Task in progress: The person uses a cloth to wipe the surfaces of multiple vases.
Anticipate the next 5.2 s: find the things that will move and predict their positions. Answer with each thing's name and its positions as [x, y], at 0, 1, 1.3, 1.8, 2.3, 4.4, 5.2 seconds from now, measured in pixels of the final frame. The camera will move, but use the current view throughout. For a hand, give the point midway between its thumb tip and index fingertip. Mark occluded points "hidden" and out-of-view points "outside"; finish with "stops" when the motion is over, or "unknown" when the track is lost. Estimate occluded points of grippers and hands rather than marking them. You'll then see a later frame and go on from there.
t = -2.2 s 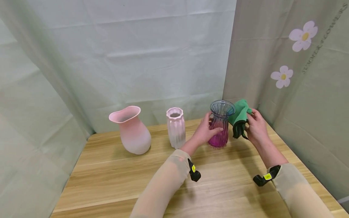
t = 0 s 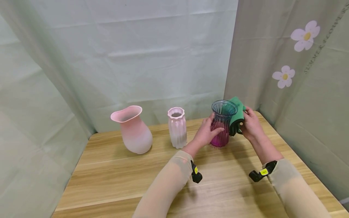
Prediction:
green cloth with black trim: [237, 115] [232, 128] [233, 134] [233, 135] [232, 131] [254, 135] [234, 169]
right hand: [233, 109] [227, 118] [228, 126] [228, 128] [228, 122] [254, 133] [220, 168]

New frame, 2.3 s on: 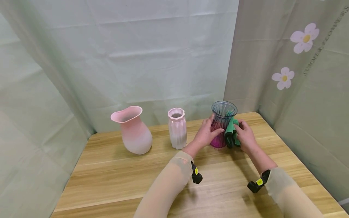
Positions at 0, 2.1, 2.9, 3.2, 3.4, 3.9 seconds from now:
green cloth with black trim: [232, 132] [254, 136] [234, 170] [232, 172] [232, 173] hidden
right hand: [228, 123] [254, 134] [220, 168] [213, 173] [209, 175] unknown

